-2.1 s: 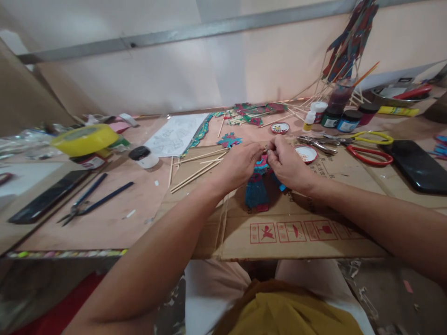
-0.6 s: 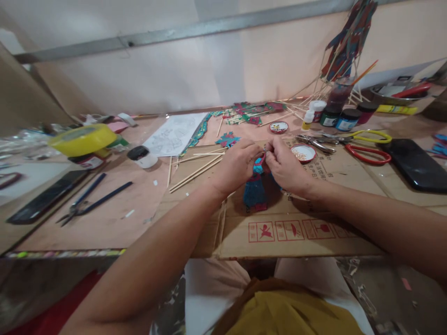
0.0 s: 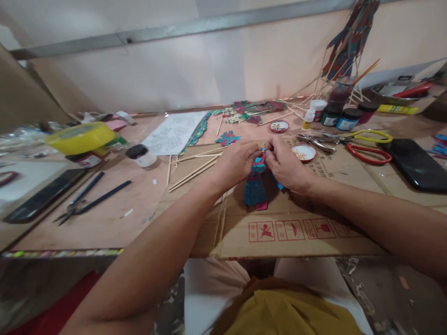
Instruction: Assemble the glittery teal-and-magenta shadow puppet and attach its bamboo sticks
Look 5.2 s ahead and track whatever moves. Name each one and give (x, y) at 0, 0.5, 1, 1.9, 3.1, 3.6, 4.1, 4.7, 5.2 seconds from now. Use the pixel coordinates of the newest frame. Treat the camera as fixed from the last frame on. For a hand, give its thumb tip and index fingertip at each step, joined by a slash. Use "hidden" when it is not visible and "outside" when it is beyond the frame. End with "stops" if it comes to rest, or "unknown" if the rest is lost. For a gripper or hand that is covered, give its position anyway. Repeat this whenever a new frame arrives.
teal-and-magenta shadow puppet: (256, 179) (256, 178) (257, 175) (258, 172) (255, 170) (256, 170) (254, 176) (254, 176) (257, 171)
dark blue-handled pliers: (81, 205) (81, 205) (81, 205) (81, 205) hidden (69, 208) (121, 196) (285, 159) (306, 121)
right hand: (266, 154)/(268, 153) (265, 154)/(268, 153) (267, 150)/(271, 146) (273, 148)/(274, 147) (272, 149)/(272, 149) (271, 151)/(271, 151) (256, 177)/(248, 167) (271, 174)/(259, 154) (289, 141)/(295, 148)

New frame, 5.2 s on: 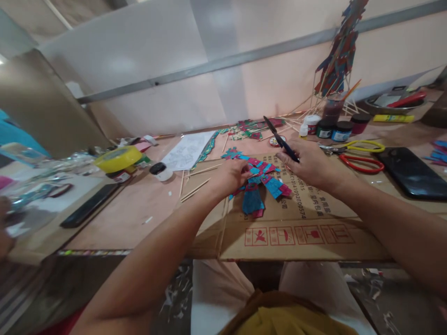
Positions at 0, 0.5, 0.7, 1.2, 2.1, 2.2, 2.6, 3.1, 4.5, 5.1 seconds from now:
dark blue-handled pliers: (281, 141) (270, 154) (273, 150) (271, 159) (265, 162) stops
left hand: (251, 175)/(249, 177) (246, 175)/(251, 179) (244, 165)/(249, 168) (242, 158)/(247, 157) (245, 162)/(250, 164) stops
right hand: (278, 156)/(285, 161) (275, 166)/(278, 160) (276, 163)/(278, 150) (276, 171)/(271, 151) (277, 172)/(270, 153) (279, 171)/(270, 153) (288, 169)/(272, 154) (289, 167)/(273, 156) (285, 171)/(271, 159) (280, 170)/(271, 162)

